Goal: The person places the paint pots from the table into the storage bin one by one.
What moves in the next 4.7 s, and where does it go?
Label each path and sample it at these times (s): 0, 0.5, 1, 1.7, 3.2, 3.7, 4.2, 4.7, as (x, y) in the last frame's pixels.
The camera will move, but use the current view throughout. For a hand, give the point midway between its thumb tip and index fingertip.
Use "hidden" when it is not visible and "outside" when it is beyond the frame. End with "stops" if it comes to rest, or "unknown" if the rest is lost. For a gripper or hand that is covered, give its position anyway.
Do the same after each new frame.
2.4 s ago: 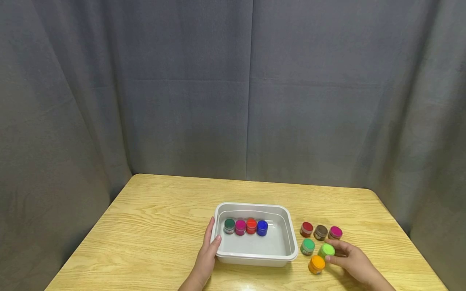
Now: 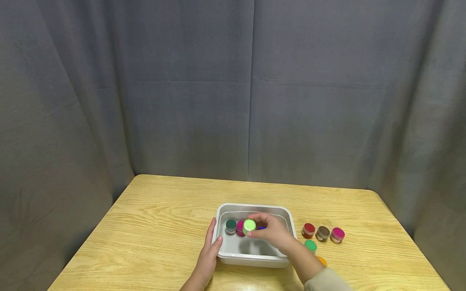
lime green paint pot: (249, 227) (235, 232) (229, 236) stops
right hand: (247, 221) (234, 227) (227, 230) (228, 233) (282, 218) (308, 232) (314, 246) (310, 254)

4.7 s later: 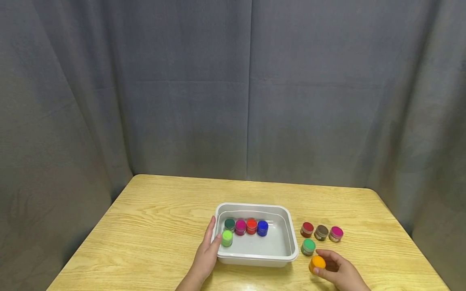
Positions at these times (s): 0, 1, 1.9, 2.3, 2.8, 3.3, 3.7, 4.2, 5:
orange paint pot: (317, 264) (320, 247) (276, 217) (259, 221) (246, 226) (241, 232) (239, 235) stops
right hand: (309, 253) (311, 238) (271, 211) (256, 214) (243, 221) (237, 227) (236, 230) (236, 231) (245, 223)

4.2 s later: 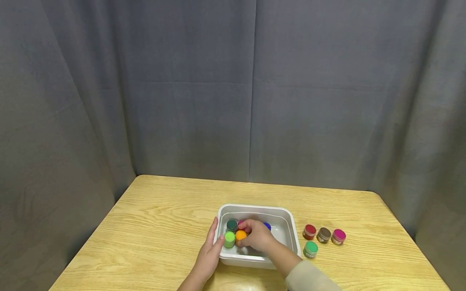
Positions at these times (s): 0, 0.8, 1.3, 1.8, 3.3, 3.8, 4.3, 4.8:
mint green paint pot: (310, 249) (310, 249) (310, 249) (310, 249) (311, 249) (311, 247) (313, 234) (301, 224)
right hand: (238, 232) (247, 224) (266, 216) (291, 218) (304, 240) (304, 238) (306, 227) (295, 217)

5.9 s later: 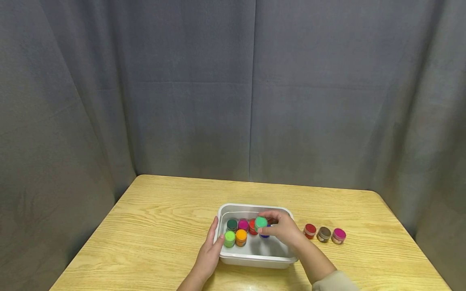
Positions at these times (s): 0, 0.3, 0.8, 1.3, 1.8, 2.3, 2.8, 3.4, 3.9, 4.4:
mint green paint pot: (261, 225) (256, 229) (254, 233) (253, 235) stops
right hand: (257, 219) (254, 223) (251, 228) (250, 230) (251, 228) (259, 216) (277, 205) (305, 206) (322, 211) (333, 217)

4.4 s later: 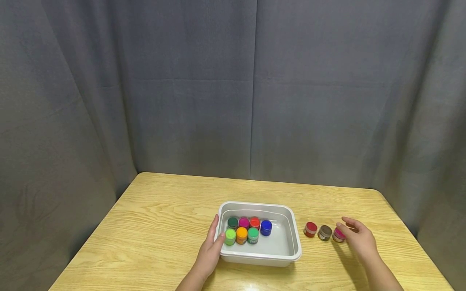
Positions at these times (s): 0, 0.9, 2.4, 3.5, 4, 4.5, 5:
magenta paint pot: (339, 234) (340, 234) (317, 213) (284, 215) (270, 221) (266, 230) (265, 233)
right hand: (335, 215) (332, 223) (313, 203) (280, 207) (265, 216) (261, 223) (261, 227)

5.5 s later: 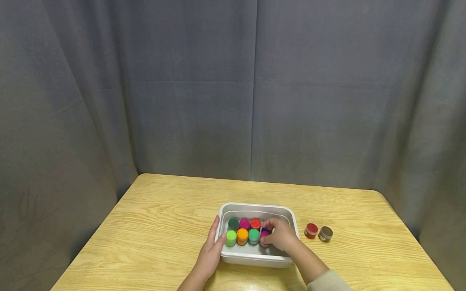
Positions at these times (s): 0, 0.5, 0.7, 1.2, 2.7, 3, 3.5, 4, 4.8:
brown paint pot: (325, 234) (325, 234) (325, 234) hidden (325, 233) (326, 234) (326, 233) (327, 228) (309, 217)
right hand: (261, 229) (265, 219) (270, 215) (291, 209) (320, 221) (319, 223) (319, 225) (320, 219) (302, 210)

